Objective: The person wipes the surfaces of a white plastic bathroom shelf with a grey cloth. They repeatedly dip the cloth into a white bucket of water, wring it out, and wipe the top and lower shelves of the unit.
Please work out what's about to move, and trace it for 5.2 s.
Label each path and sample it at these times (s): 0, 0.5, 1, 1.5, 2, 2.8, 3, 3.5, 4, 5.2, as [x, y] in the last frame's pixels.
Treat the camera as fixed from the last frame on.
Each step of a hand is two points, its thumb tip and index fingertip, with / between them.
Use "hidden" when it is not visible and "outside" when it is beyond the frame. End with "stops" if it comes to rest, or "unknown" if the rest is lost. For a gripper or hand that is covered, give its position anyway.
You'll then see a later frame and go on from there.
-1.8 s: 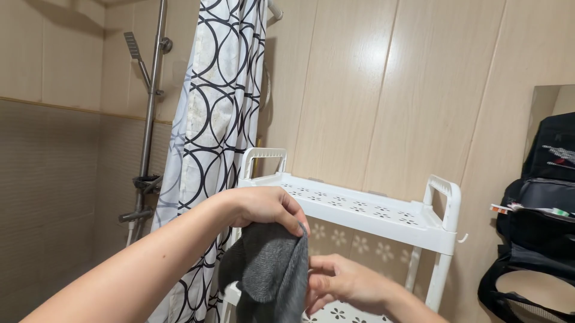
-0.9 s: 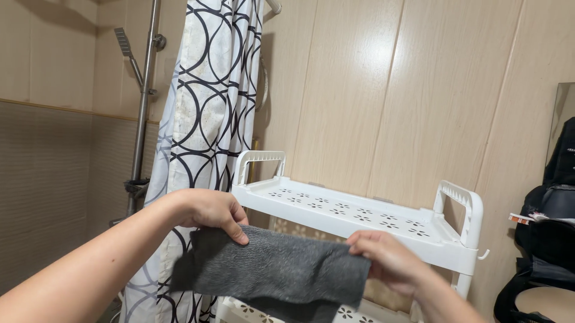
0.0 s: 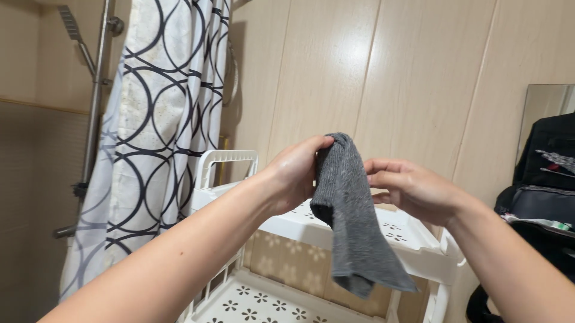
grey cloth: [350, 215] [395, 183] [396, 247] [376, 231] [375, 209] [408, 153] [399, 161] [385, 198] [356, 222] [262, 192]
left hand: [327, 140]/[345, 154] [347, 148]/[360, 153] [307, 205]/[303, 203] [255, 178]/[254, 180] [232, 176]/[230, 155] [390, 234]/[381, 229] [421, 247]/[422, 248] [311, 172]/[314, 171] [231, 161]/[212, 142] [224, 168]/[222, 162]
right hand: [368, 176]/[354, 176] [400, 137]/[402, 139] [366, 230]/[368, 239] [352, 215]/[362, 211] [373, 186]/[372, 189] [423, 128]/[421, 122] [411, 134]/[408, 130] [382, 168]/[385, 168] [345, 212]/[351, 216] [265, 192]/[257, 190]

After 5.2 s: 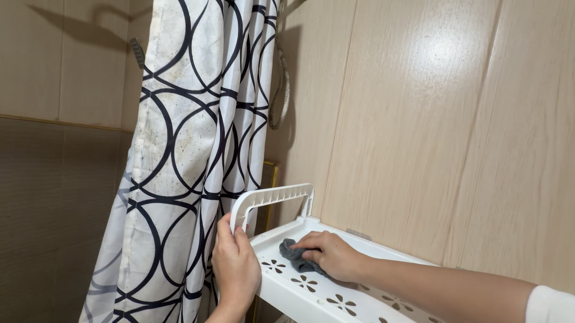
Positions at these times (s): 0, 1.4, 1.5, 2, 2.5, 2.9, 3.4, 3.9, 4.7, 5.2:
grey cloth: [301, 257] [294, 236] [292, 236] [312, 233] [436, 287] [383, 293] [336, 295] [281, 268] outside outside
left hand: [238, 228]/[237, 216] [236, 232]/[236, 217] [236, 231]/[235, 217] [233, 232]/[233, 218] [226, 235]/[228, 221] [223, 238]/[223, 225] [224, 237]/[225, 224] [226, 237]/[224, 223] [215, 250]/[216, 233] [214, 253]/[216, 237]
right hand: [304, 257]/[293, 251] [292, 222]/[295, 214] [291, 225]/[294, 217] [315, 237]/[309, 226] [422, 271]/[413, 269] [361, 273]/[369, 267] [323, 278]/[313, 267] [271, 259]/[269, 252] outside outside

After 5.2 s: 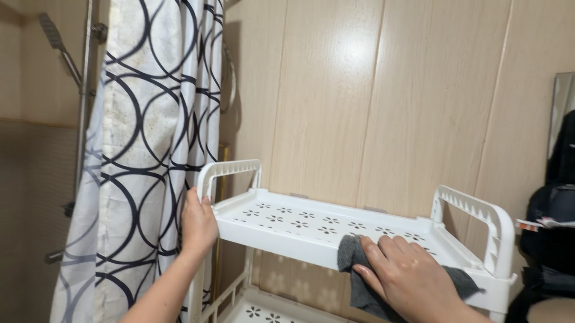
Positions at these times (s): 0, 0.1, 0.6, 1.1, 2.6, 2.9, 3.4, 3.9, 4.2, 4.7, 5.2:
grey cloth: [382, 278] [372, 273] [255, 238] [340, 270] [286, 212] [269, 220] [263, 218] [276, 217] [250, 174] [252, 182] [250, 188]
left hand: [205, 195]/[203, 186] [205, 195]/[204, 186] [211, 195]/[212, 189] [208, 199]/[207, 192] [210, 201]/[210, 191] [212, 201]/[211, 191] [213, 200]/[211, 190] [216, 201]/[215, 191] [219, 174]/[218, 176] [223, 162]/[225, 178] [225, 163]/[225, 178]
right hand: [359, 269]/[365, 238] [345, 264]/[352, 234] [221, 231]/[228, 210] [315, 261]/[327, 238] [275, 207]/[272, 197] [260, 212]/[255, 208] [256, 212]/[247, 211] [267, 208]/[253, 205] [246, 149]/[237, 147] [254, 167]/[246, 157] [258, 165]/[257, 165]

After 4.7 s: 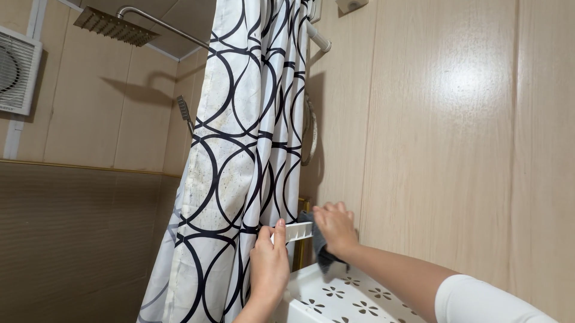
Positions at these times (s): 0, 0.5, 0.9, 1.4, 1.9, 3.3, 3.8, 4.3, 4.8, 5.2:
grey cloth: [323, 246] [320, 255] [311, 270] [337, 280] [357, 289] outside outside outside outside outside
left hand: [280, 221]/[283, 242] [281, 224]/[282, 244] [279, 224]/[281, 241] [278, 226]/[279, 244] [277, 225]/[279, 243] outside outside outside outside outside
right hand: [325, 227]/[316, 212] [330, 225]/[329, 224] [313, 236]/[314, 230] [325, 244]/[321, 237] [335, 250]/[325, 241] outside outside outside outside outside

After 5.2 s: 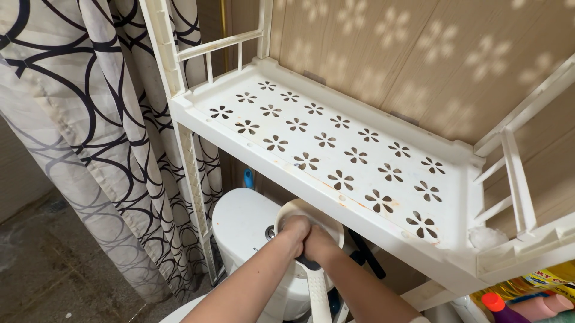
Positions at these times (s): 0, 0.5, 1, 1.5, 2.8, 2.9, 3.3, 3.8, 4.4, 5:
grey cloth: [308, 260] [318, 220] [313, 231] [315, 241] [310, 225] [301, 239] [215, 212] hidden hidden outside
left hand: [307, 217]/[310, 217] [321, 241]/[310, 207] [333, 213]/[324, 200] [335, 216]/[333, 202] [315, 198]/[309, 188] [293, 197]/[292, 195] [193, 177]/[210, 152] unknown
right hand: [304, 245]/[303, 235] [343, 210]/[339, 199] [329, 205]/[314, 207] [308, 235]/[304, 220] [298, 241]/[309, 220] [297, 239]/[302, 224] [244, 214]/[252, 207] unknown

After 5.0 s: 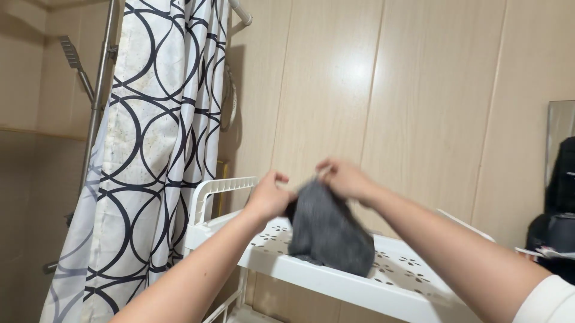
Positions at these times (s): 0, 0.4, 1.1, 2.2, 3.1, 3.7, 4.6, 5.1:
grey cloth: [327, 229] [308, 250] [247, 233] [262, 231] [248, 224] [260, 219] [268, 245] [230, 234]
left hand: [294, 196]/[288, 182] [211, 198]/[196, 186] [200, 204]/[205, 212] [200, 205]/[204, 211] stops
right hand: [323, 180]/[318, 170] [292, 253]/[286, 245] [237, 243]/[221, 235] [259, 228]/[255, 225] [248, 213]/[238, 207] [262, 222]/[257, 222] [266, 247]/[253, 242] [226, 241]/[221, 237]

